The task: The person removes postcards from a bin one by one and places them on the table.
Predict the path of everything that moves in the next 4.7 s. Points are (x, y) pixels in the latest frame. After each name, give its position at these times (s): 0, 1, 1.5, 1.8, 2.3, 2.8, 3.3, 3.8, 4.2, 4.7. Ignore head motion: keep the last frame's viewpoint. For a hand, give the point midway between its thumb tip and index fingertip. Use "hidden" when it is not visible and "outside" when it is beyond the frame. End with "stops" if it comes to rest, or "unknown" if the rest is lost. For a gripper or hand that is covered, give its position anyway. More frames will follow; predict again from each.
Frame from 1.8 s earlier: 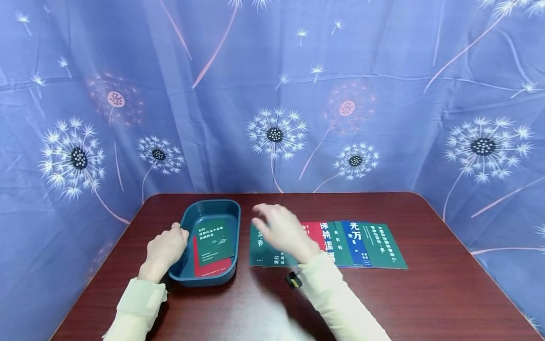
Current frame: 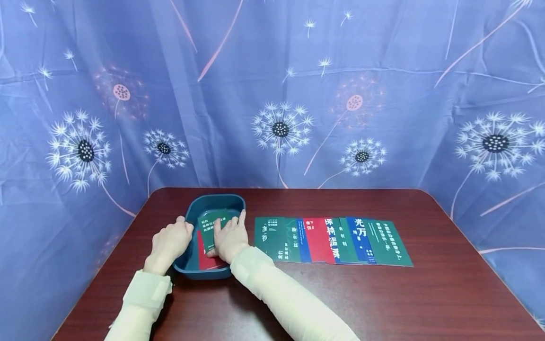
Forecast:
green postcard with white text and small drawings: (218, 230) (209, 225) (209, 215) (236, 201) (289, 195) (339, 196) (372, 213) (394, 231) (397, 241) (392, 242)
right hand: (213, 237) (219, 228) (226, 217) (253, 205) (304, 202) (353, 205) (385, 219) (409, 238) (416, 247) (419, 245)

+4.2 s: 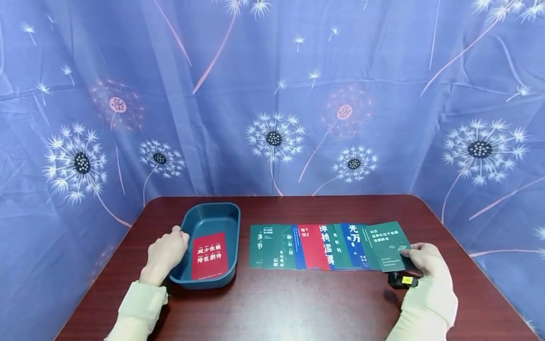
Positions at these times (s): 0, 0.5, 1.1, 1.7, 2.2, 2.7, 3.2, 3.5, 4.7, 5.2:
right hand: (408, 252) (411, 250) (396, 222) (320, 211) (274, 224) (226, 234) (212, 247) (206, 251) (211, 247) (210, 246)

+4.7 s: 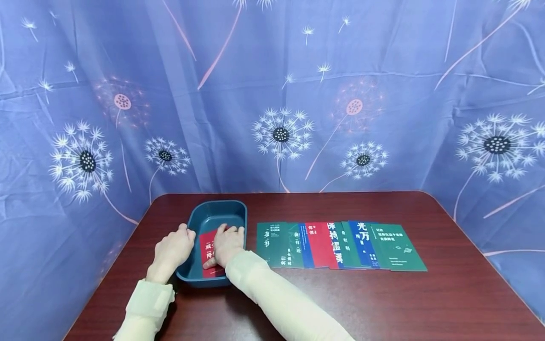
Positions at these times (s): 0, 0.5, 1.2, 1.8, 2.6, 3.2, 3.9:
red postcard with two lines of white text: (218, 252) (219, 254) (216, 255) (213, 255) (232, 232) (283, 218) (351, 220)
right hand: (218, 245) (217, 243) (222, 247) (221, 245) (236, 215) (289, 200) (356, 209)

